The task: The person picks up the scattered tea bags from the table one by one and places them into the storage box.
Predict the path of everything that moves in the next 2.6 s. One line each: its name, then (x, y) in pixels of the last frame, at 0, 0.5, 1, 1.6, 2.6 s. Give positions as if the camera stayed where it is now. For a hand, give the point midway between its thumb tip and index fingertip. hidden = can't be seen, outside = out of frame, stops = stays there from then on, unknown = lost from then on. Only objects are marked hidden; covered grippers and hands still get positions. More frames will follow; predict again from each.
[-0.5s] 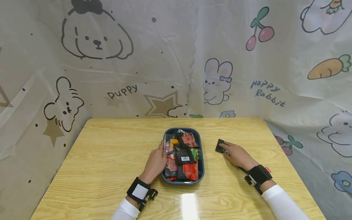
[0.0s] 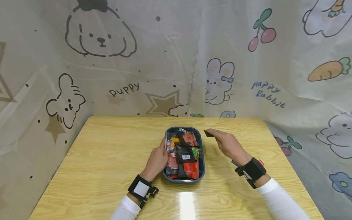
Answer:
black tea bag with green label: (210, 133) (185, 140) (192, 158) stops
right hand: (206, 133) (181, 142) (181, 156) (227, 156) unknown

